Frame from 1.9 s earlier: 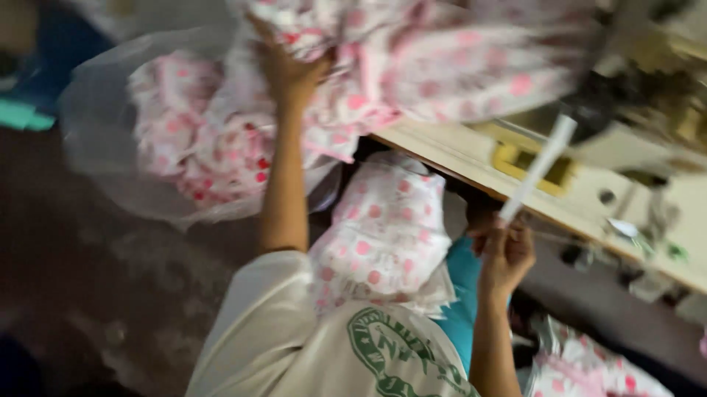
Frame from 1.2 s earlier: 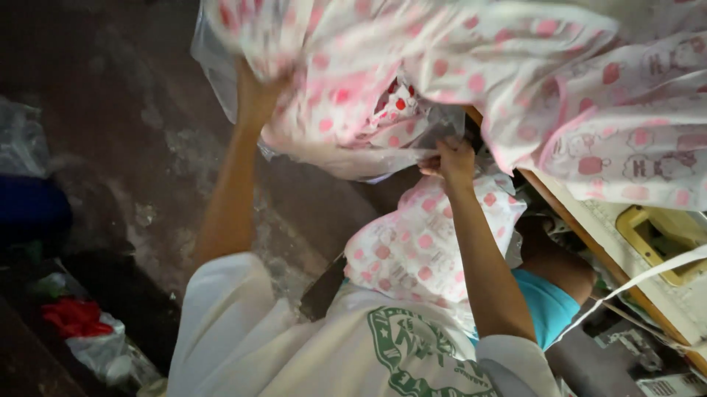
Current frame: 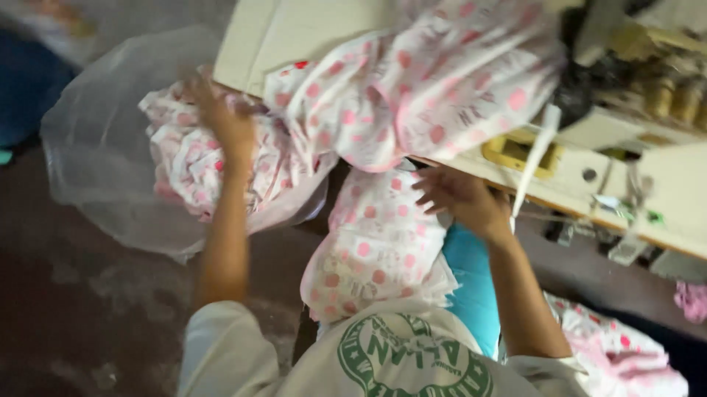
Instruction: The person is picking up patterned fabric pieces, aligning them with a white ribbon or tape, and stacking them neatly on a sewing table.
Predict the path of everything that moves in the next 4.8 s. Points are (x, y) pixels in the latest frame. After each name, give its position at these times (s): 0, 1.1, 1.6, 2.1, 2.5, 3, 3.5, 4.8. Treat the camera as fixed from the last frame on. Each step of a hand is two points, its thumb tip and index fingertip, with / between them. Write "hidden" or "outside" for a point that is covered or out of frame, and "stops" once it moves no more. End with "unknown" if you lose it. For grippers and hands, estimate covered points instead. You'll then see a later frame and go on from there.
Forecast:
white elastic tape: (535, 158) (535, 158) (535, 158) (535, 158) (576, 122) (524, 174) (487, 170) (567, 154)
pink dotted white fabric piece: (376, 243) (387, 241) (391, 236) (446, 187) (447, 190) (458, 179) (419, 149) (486, 92)
left hand: (260, 101)/(208, 76) (419, 193)/(420, 188) (425, 181)/(429, 178) (567, 97)/(563, 99) (566, 101)/(555, 104) (557, 95)/(554, 77) (374, 170)/(367, 175) (330, 86)/(338, 65)
right hand: (427, 192)/(417, 172) (458, 312)/(451, 297) (427, 250)/(443, 208) (456, 277)/(453, 263) (616, 134)/(599, 133) (508, 246)/(487, 241) (453, 250)/(445, 257) (540, 198)/(536, 186)

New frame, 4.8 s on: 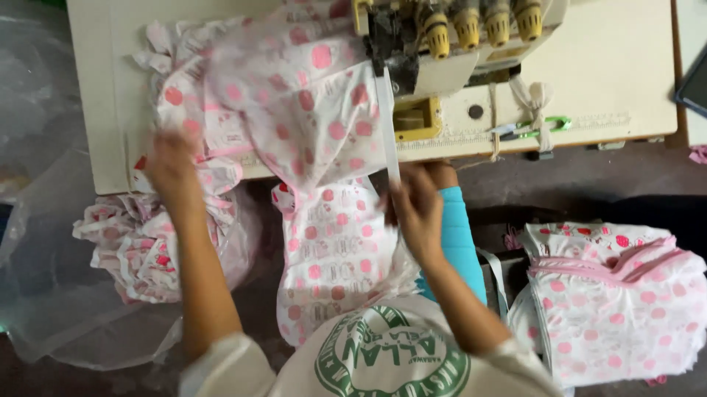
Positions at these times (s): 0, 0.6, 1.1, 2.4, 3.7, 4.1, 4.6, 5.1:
white elastic tape: (389, 130) (389, 159) (385, 147) (405, 156) (385, 150) (381, 140) (367, 159) (382, 141)
pink dotted white fabric piece: (309, 99) (318, 126) (325, 147) (289, 77) (224, 89) stops
pink dotted white fabric piece: (337, 248) (337, 248) (337, 248) (337, 248) (278, 206) (299, 156) (303, 160) (332, 156)
left hand: (191, 155)/(185, 134) (291, 188)/(286, 191) (266, 208)/(264, 218) (287, 44)/(266, 28) (219, 95)/(220, 79) (352, 101)/(356, 87) (370, 106)/(368, 82) (301, 202)/(294, 200)
right hand: (393, 179)/(389, 167) (400, 240)/(392, 243) (393, 221)/(389, 227) (437, 246)/(430, 247) (360, 295)/(373, 293) (396, 147)/(407, 126) (394, 226)/(380, 224) (387, 220)/(389, 213)

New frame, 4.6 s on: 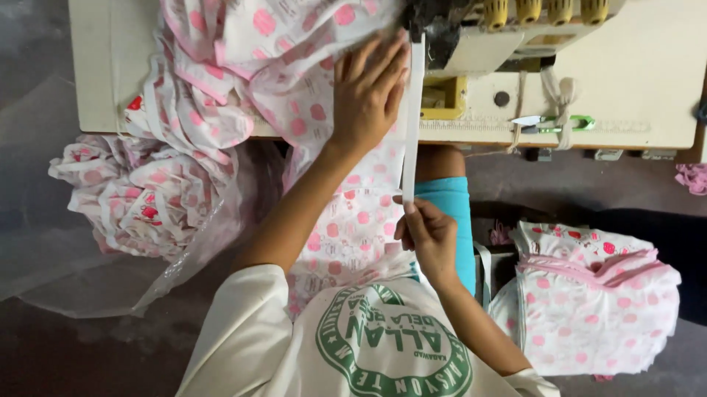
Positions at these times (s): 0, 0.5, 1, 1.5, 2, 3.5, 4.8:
white elastic tape: (413, 127) (408, 115) (417, 119) (440, 68) (415, 131) (436, 94) (442, 121)
pink dotted white fabric piece: (326, 121) (346, 124) (335, 123) (309, 65) (328, 80) (300, 1) (252, 91)
pink dotted white fabric piece: hidden hidden (356, 239) (356, 239) (356, 239) (356, 239) (342, 220)
left hand: (406, 73)/(409, 46) (306, 169)/(299, 165) (237, 136)/(235, 147) (187, 2)/(184, 27) (266, 145)/(255, 134) (246, 26)/outside (358, 165)/(366, 165)
right hand: (411, 205)/(395, 201) (393, 199)/(395, 192) (408, 210)/(401, 206) (418, 114)/(412, 114) (407, 216)/(413, 199) (423, 166)/(424, 172) (385, 198)/(391, 178)

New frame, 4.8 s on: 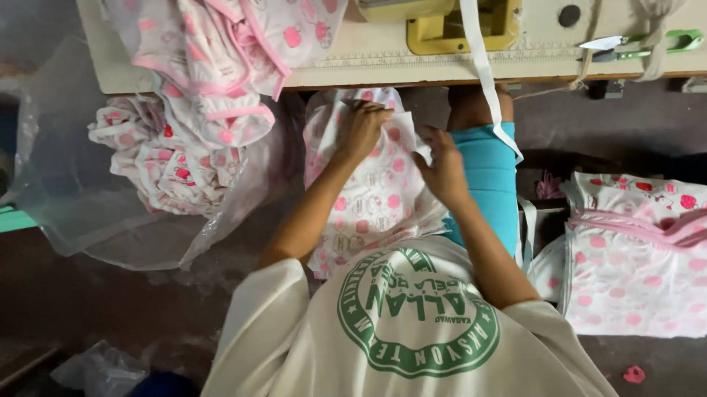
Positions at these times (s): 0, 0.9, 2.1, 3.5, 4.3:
white elastic tape: (483, 72) (483, 72) (446, 74) outside (442, 60)
pink dotted white fabric piece: (365, 182) (265, 177) (360, 68) hidden (341, 45)
left hand: (385, 118)/(393, 117) (150, 4)/outside (329, 47)/(330, 46) outside (276, 135)/(274, 142)
right hand: (414, 155)/(421, 132) (370, 229)/(371, 212) (445, 191)/(439, 198) (449, 77)/(448, 78) (435, 171)/(429, 165)

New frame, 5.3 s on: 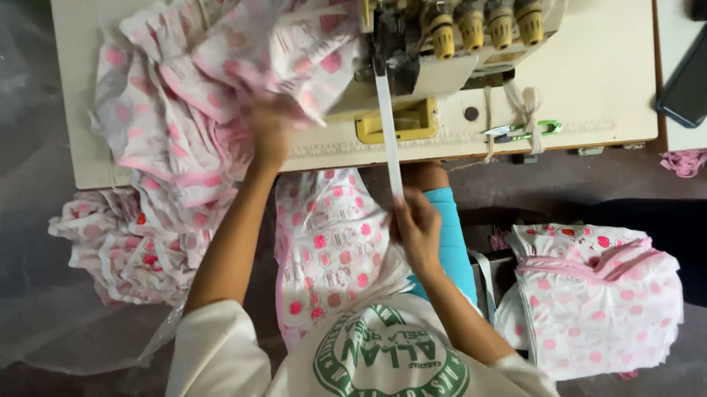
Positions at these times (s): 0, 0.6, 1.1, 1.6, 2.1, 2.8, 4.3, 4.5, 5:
white elastic tape: (390, 135) (403, 162) (403, 162) (403, 162) (403, 162) (403, 162) (395, 141) (395, 153) (389, 153)
pink dotted white fabric piece: (282, 61) (245, 127) stops
pink dotted white fabric piece: (331, 243) (336, 237) (342, 244) (329, 245) (193, 292) (313, 277) (309, 156) (315, 165) (332, 162)
left hand: (260, 114)/(259, 116) (345, 189)/(343, 186) (359, 171)/(362, 162) (331, 189)/(337, 183) (267, 193)/(258, 178) (356, 204)/(352, 209) (372, 107)/(378, 89) (364, 108)/(370, 87) (271, 202)/(268, 207)
right hand: (401, 199)/(394, 195) (453, 226)/(456, 218) (409, 233)/(403, 227) (358, 250)/(360, 213) (353, 212)/(348, 173) (388, 292)/(391, 269) (406, 197)/(393, 198) (405, 234)/(392, 234) (394, 233)/(389, 241)

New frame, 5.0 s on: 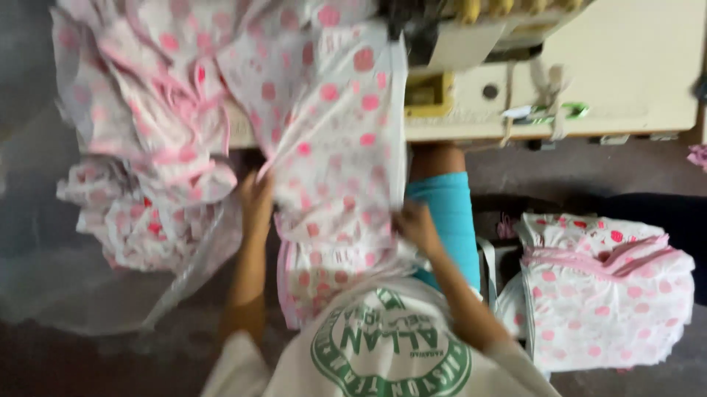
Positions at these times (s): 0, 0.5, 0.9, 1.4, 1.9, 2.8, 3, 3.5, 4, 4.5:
white elastic tape: (399, 127) (403, 125) (400, 84) (404, 125) (405, 125) (409, 103) (430, 131) stops
pink dotted white fabric piece: (337, 132) (321, 116) (293, 68) (323, 83) (332, 126) (282, 12) (261, 53) (222, 62) stops
pink dotted white fabric piece: hidden (341, 246) (341, 246) (341, 246) (341, 246) (341, 246) (341, 246) (341, 246) (364, 191) (366, 217)
left hand: (273, 171)/(270, 176) (217, 130)/(221, 145) (167, 13)/(159, 48) (279, 172)/(262, 150) (248, 172)/(248, 180) (237, 19)/(237, 11) (269, 31)/(240, 25) (389, 183)/(384, 184) (380, 162)/(374, 164) (372, 149)/(364, 153)
right hand: (397, 211)/(392, 219) (400, 206)/(397, 191) (402, 121)/(401, 110) (412, 202)/(421, 185) (405, 207)/(400, 203) (415, 168)/(413, 174) (452, 231)/(450, 234) (443, 227)/(440, 217) (397, 192)/(390, 185) (386, 196)/(397, 173)

